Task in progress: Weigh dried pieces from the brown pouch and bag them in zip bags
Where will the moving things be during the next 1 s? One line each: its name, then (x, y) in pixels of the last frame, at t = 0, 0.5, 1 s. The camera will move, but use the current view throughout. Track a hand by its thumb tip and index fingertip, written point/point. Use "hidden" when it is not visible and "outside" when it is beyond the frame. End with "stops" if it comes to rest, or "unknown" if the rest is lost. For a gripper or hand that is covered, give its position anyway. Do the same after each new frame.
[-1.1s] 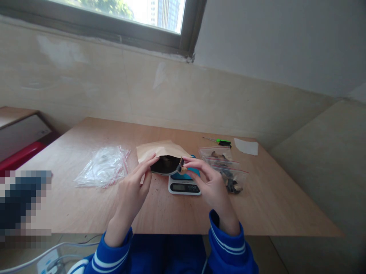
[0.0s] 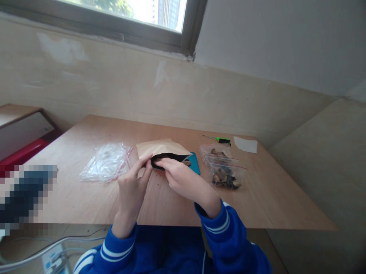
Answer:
brown paper pouch: (162, 151) (155, 153) (153, 153)
left hand: (150, 163)/(152, 154) (140, 166)/(141, 158) (135, 169)/(135, 161)
right hand: (166, 170)/(150, 165) (144, 155)/(134, 147) (147, 161)/(142, 161)

